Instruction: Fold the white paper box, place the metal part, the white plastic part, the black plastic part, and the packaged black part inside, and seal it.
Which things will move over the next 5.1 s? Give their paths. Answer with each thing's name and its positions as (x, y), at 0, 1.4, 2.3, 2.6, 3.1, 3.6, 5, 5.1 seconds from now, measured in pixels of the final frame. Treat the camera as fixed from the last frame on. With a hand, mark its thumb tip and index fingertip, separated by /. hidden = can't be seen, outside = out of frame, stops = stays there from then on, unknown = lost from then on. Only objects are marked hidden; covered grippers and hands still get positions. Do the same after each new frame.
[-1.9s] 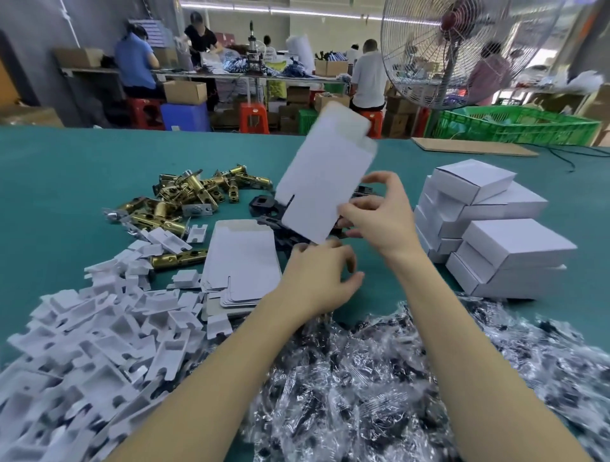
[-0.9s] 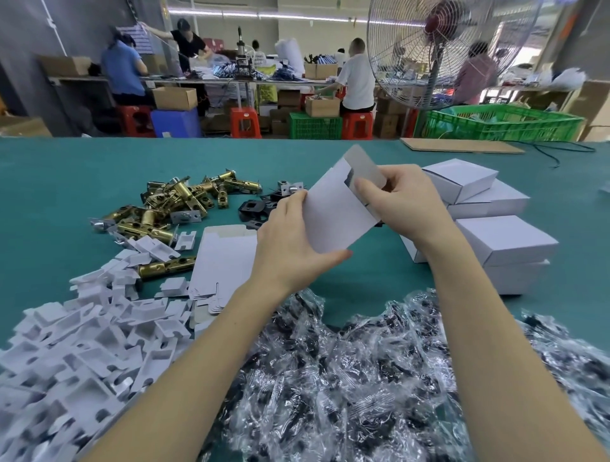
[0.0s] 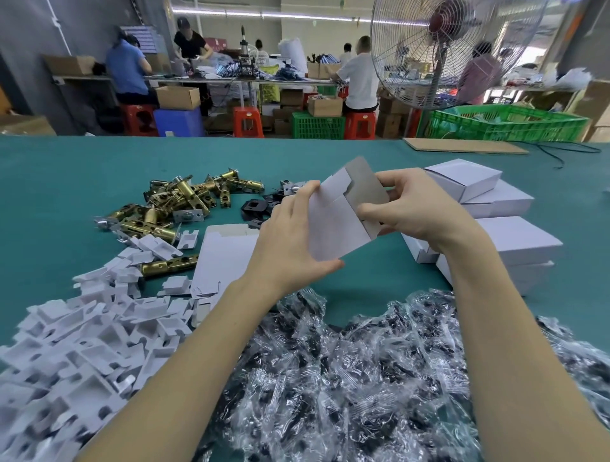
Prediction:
white paper box: (338, 211) (326, 227) (325, 227) (329, 229) (335, 242) (355, 243) (348, 257) (347, 256)
left hand: (343, 261)/(317, 184) (317, 230)/(321, 207) (298, 183)/(303, 187) (299, 183)/(296, 162) (306, 185)/(308, 179) (312, 193)/(321, 181) (317, 187)/(306, 204) (317, 188)/(308, 199)
right hand: (363, 209)/(349, 199) (333, 214)/(336, 191) (331, 202)/(339, 184) (331, 201)/(338, 183) (333, 203)/(334, 185) (336, 184)/(342, 179) (311, 209)/(313, 183) (304, 213)/(313, 180)

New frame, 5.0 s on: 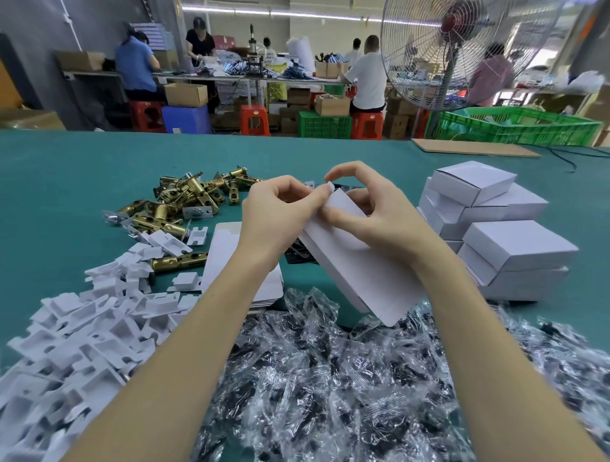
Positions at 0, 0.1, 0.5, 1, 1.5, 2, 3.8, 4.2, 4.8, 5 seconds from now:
white paper box: (360, 257) (359, 257) (339, 229) (339, 218) (349, 233) (334, 209) hidden (330, 254) (331, 242) (331, 243)
brass latch bolt: (179, 262) (179, 262) (179, 262) (179, 262) (179, 262) (179, 262) (155, 254) (226, 186) (343, 184) (345, 186)
left hand: (330, 186)/(318, 203) (330, 188)/(321, 198) (314, 180)/(315, 178) (321, 171)/(338, 167) (317, 192)/(327, 171) (299, 198)/(318, 238) unknown
right hand: (324, 209)/(327, 183) (317, 212)/(326, 180) (305, 246)/(330, 197) (304, 223)/(339, 197) (312, 214)/(328, 178) (326, 212)/(333, 198) (173, 235)/(179, 230) (231, 148)/(239, 164) (355, 136)/(353, 157) (356, 139)/(352, 153)

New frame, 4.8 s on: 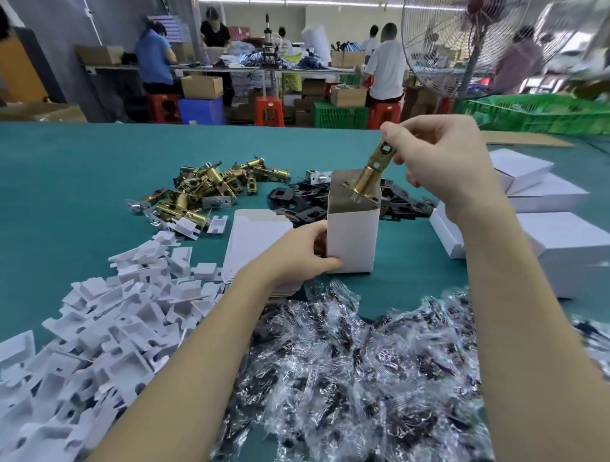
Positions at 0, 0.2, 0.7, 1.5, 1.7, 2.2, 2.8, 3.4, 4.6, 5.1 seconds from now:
white paper box: (353, 233) (353, 234) (349, 228) (353, 232) (353, 233) (353, 246) (356, 232) (363, 223) hidden hidden
brass latch bolt: (373, 171) (374, 173) (371, 180) (363, 188) (362, 200) hidden hidden hidden hidden hidden
white plastic part: (206, 271) (206, 271) (206, 271) (206, 271) (206, 271) (206, 271) (206, 271) (206, 271) (206, 271) (231, 232)
right hand: (384, 120)/(381, 143) (385, 124)/(381, 139) (386, 142)/(382, 144) (394, 166)/(376, 167) (390, 176)/(366, 183) (355, 220)/(339, 230) (391, 208)/(391, 201) (369, 263)/(357, 241) (255, 232)/(254, 238) unknown

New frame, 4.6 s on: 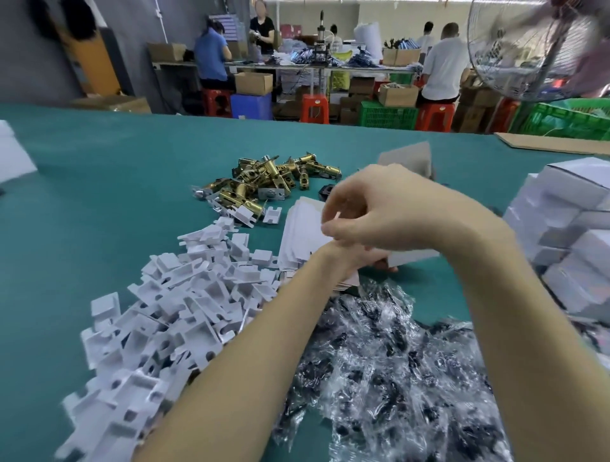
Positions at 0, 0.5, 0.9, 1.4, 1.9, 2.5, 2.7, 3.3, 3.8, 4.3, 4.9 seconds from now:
white paper box: hidden hidden hidden (410, 214) (414, 224) (388, 204) (380, 197) (384, 194) (384, 193) (415, 219) (428, 225)
white plastic part: (262, 257) (292, 223) (323, 187) (446, 149) (427, 176) hidden hidden hidden hidden hidden hidden
black plastic plate: hidden hidden hidden hidden hidden hidden (396, 249) (399, 246) (411, 239) (490, 152) hidden

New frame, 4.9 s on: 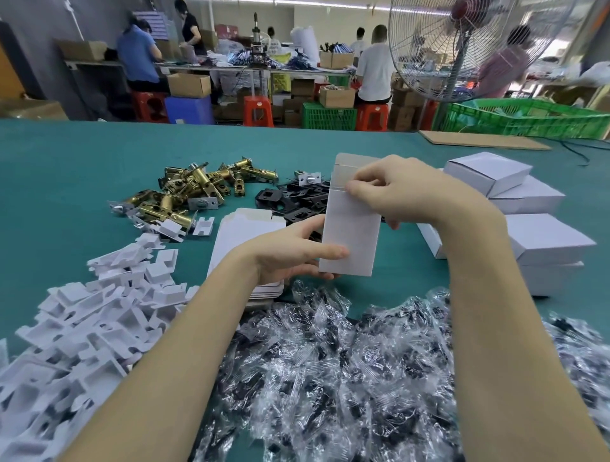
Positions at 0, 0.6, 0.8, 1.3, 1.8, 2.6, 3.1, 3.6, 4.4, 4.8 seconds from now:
white paper box: (352, 224) (324, 203) (321, 201) (331, 208) (333, 208) (334, 211) (341, 220) (338, 230) (346, 231) (345, 233)
black part in clear bag: hidden (327, 300) (326, 296) (339, 177) hidden hidden hidden hidden hidden hidden
left hand: (347, 250)/(350, 223) (332, 232)/(325, 206) (335, 234)/(328, 219) (336, 239)/(330, 226) (337, 241)/(332, 226) (340, 242)/(335, 221) (320, 180)/(356, 226) (332, 196)/(342, 238) (345, 225)/(351, 229) (344, 225)/(349, 229)
right hand: (348, 182)/(352, 204) (336, 286)/(338, 283) (325, 299)/(331, 292) (341, 165)/(342, 160) (361, 210)/(329, 208) (356, 176)/(326, 206) (356, 197)/(342, 208) (355, 194)/(333, 183) (357, 183)/(341, 180) (353, 189)/(343, 179)

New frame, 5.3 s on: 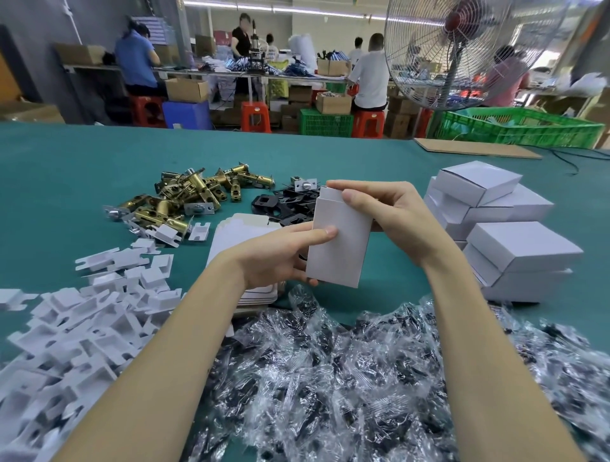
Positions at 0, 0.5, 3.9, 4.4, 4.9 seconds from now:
white paper box: (339, 240) (341, 240) (535, 227) stops
white paper box: hidden hidden (253, 257) (253, 257) (313, 189)
left hand: (336, 231)/(344, 234) (336, 233)/(344, 236) (355, 241)/(350, 255) unknown
right hand: (345, 192)/(331, 186) (352, 192)/(334, 187) (353, 239)/(346, 243) (266, 234)/(262, 244) (338, 203)/(338, 188)

